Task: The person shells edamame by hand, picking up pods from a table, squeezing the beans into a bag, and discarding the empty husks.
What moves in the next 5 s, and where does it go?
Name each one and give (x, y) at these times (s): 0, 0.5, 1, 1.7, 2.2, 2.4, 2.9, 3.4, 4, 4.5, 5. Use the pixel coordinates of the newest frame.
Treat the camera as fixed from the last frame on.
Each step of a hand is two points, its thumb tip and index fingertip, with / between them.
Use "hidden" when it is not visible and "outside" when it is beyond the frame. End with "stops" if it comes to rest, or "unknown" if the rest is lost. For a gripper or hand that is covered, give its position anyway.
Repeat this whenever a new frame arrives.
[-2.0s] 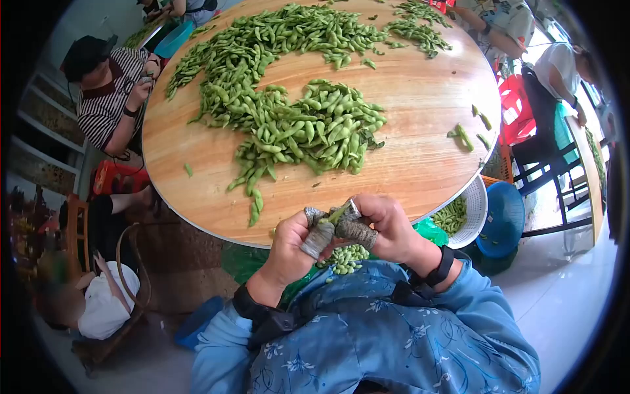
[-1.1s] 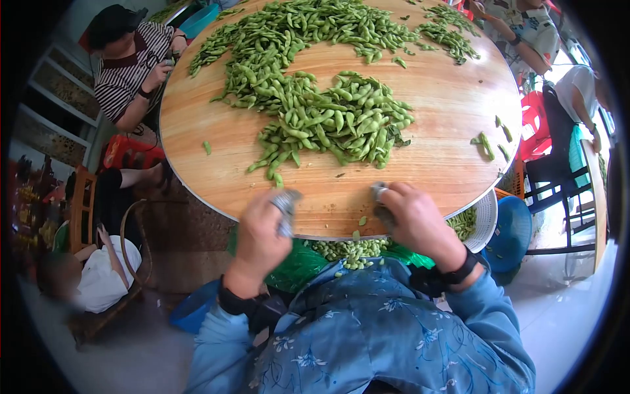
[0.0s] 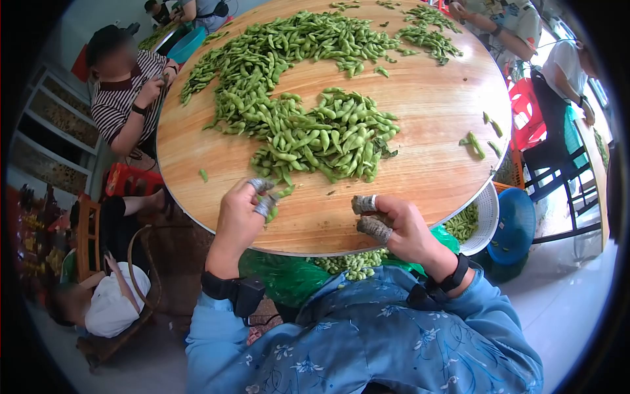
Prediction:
green edamame pod: (282, 193) (341, 201) (357, 209) (351, 226) (463, 263) hidden hidden hidden hidden hidden hidden
green edamame pod: (273, 213) (273, 213) (273, 213) (273, 213) (273, 213) (271, 213) (338, 221) (353, 232) (355, 226) (356, 223) (354, 219)
left hand: (270, 195)/(269, 184) (329, 215)/(326, 203) (342, 231)/(343, 221) (340, 224)/(339, 225) (313, 242)/(324, 230) (260, 209)/(269, 196) (329, 229)/(330, 230) (341, 236)/(343, 240) (346, 235)/(349, 235) (346, 237)/(341, 228) (351, 228)/(345, 221)
right hand: (361, 224)/(357, 206) (356, 215)/(346, 210) (362, 216)/(353, 218) (360, 236)/(357, 228) (479, 240)/(476, 225) (486, 233)/(484, 221) (356, 227)/(342, 221) (360, 228)/(349, 230) (365, 229)/(356, 225) (359, 226)/(349, 226) (361, 225)/(353, 216)

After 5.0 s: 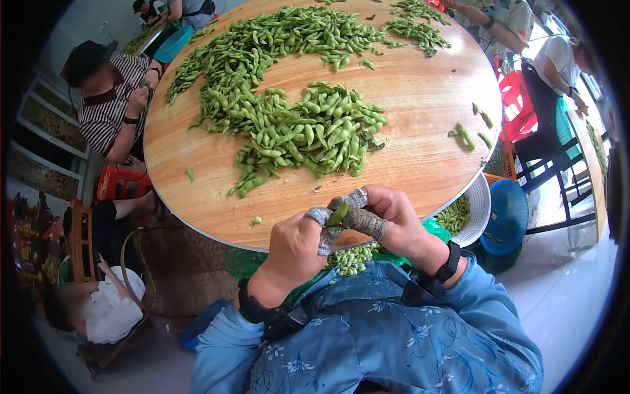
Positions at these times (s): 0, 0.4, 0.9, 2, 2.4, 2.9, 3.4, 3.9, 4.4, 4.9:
green edamame pod: (338, 215) (335, 217) (340, 219) (478, 209) hidden hidden hidden hidden hidden hidden
green edamame pod: hidden hidden (245, 188) (245, 188) (244, 190) (324, 209) (340, 212) (344, 213) (341, 210) (338, 219)
left hand: (337, 224)/(331, 217) (327, 218)/(340, 219) (340, 232)/(343, 230) (260, 226)/(262, 217) (247, 196)/(240, 186) (314, 219)/(319, 226) (337, 226)/(337, 232) (337, 229)/(341, 230) (331, 230)/(328, 220) (319, 214)/(334, 223)
right hand: (346, 221)/(338, 212) (343, 231)/(345, 221) (349, 238)/(356, 230) (484, 212)/(488, 215) (476, 216)/(480, 219) (344, 219)/(332, 219) (347, 215)/(339, 221) (351, 218)/(343, 222) (348, 217)/(342, 221) (350, 231)/(351, 223)

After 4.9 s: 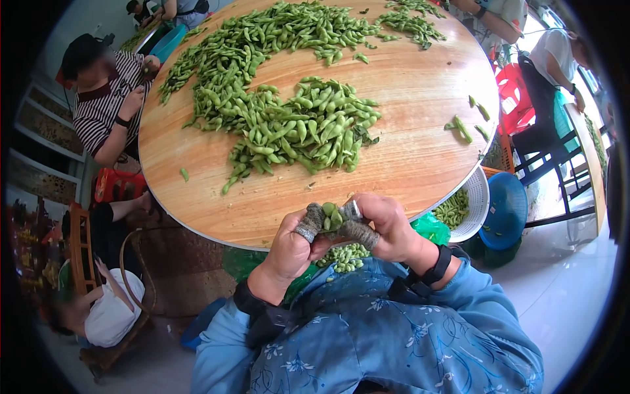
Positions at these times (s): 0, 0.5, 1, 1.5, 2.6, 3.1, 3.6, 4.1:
green edamame pod: (332, 216) (323, 219) (335, 218) (333, 237) (334, 227) (346, 240) (358, 246) (483, 209)
left hand: (312, 211)/(328, 220) (330, 223)/(342, 216) (329, 222)/(332, 213) (326, 232)/(339, 228) (337, 239)/(333, 224) (343, 249)/(344, 229) (355, 250)/(355, 236) (291, 201)/(289, 200)
right hand: (344, 228)/(345, 220) (348, 234)/(352, 225) (352, 230)/(349, 225) (363, 247)/(361, 233) (355, 241)/(358, 231) (366, 253)/(361, 243) (366, 259)/(364, 250) (482, 214)/(486, 207)

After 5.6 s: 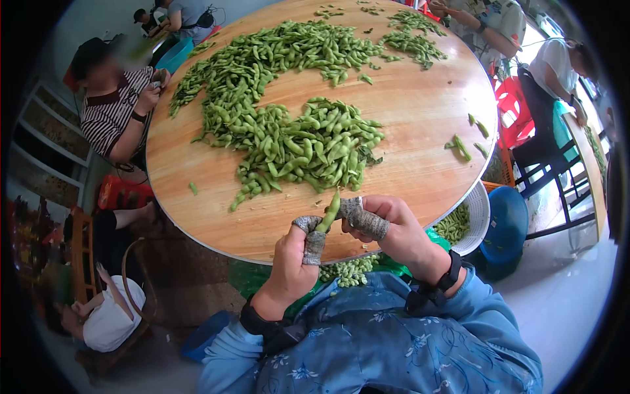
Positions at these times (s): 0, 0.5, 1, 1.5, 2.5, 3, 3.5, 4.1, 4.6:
green edamame pod: (331, 212) (342, 220) (344, 222) (343, 220) (341, 231) (347, 227) (347, 232) (344, 232) (351, 234)
left hand: (319, 233)/(323, 226) (328, 243)/(330, 229) (337, 241)/(334, 232) (331, 232)/(341, 232) (336, 236)/(346, 232) (341, 236)/(344, 215) (340, 242)/(339, 233) (337, 241)/(344, 240) (347, 246)/(342, 237)
right hand: (352, 216)/(344, 221) (354, 220)/(348, 230) (351, 227)/(346, 230) (354, 225)/(345, 227) (350, 238)/(356, 239) (355, 242)/(357, 245) (360, 232)/(349, 232) (353, 234)/(347, 233) (359, 230)/(348, 229)

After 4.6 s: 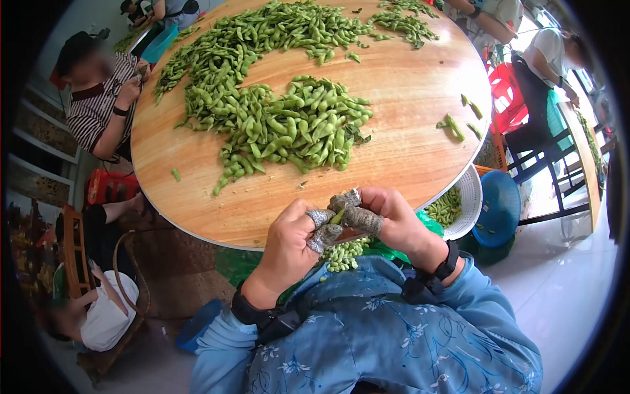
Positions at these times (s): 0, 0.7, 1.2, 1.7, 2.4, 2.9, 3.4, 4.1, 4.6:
green edamame pod: (338, 217) (317, 217) (330, 212) (334, 215) hidden hidden hidden hidden hidden
green edamame pod: hidden hidden hidden hidden hidden hidden (255, 164) (332, 202) (341, 204)
left hand: (333, 229)/(328, 219) (322, 219)/(328, 213) (323, 226)/(324, 206) (325, 223)/(322, 212) (325, 236)/(332, 219) (284, 160)/(278, 144) (277, 163)/(271, 149) (323, 219)/(323, 206) (321, 228)/(326, 206)
right hand: (346, 212)/(334, 211) (338, 225)/(341, 220) (348, 204)/(341, 205) (343, 213)/(334, 203) (353, 244)/(347, 232) (477, 217)/(482, 215) (390, 214)/(378, 185) (366, 195)/(353, 187) (352, 209)/(338, 211)

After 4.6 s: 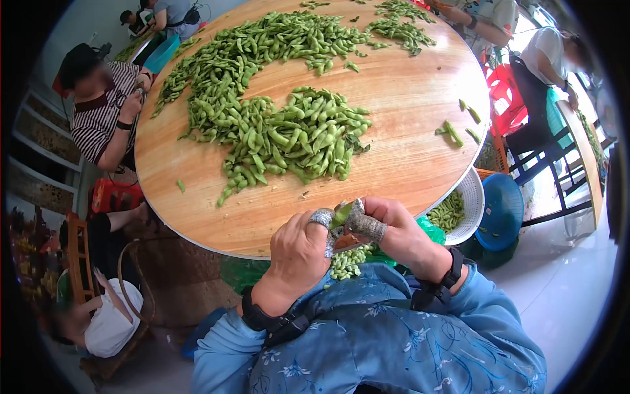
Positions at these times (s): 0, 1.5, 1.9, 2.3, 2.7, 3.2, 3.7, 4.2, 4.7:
green edamame pod: (342, 214) (346, 211) (347, 213) (341, 220) (338, 232) (481, 209) hidden hidden hidden
green edamame pod: hidden hidden hidden hidden hidden hidden (275, 160) (309, 207) (329, 225)
left hand: (323, 237)/(327, 216) (328, 239)/(333, 222) (329, 242)/(332, 227) (327, 224)/(332, 229) (331, 247)/(335, 236) (310, 257)/(314, 251) (281, 166)/(270, 163) (303, 216)/(302, 213) (325, 233)/(321, 234)
right hand: (351, 218)/(338, 220) (357, 220)/(340, 221) (350, 225)/(338, 227) (347, 234)/(338, 229) (348, 242)/(350, 236) (481, 212)/(486, 214) (445, 226)/(455, 227) (339, 223)/(325, 204) (334, 228)/(329, 225)

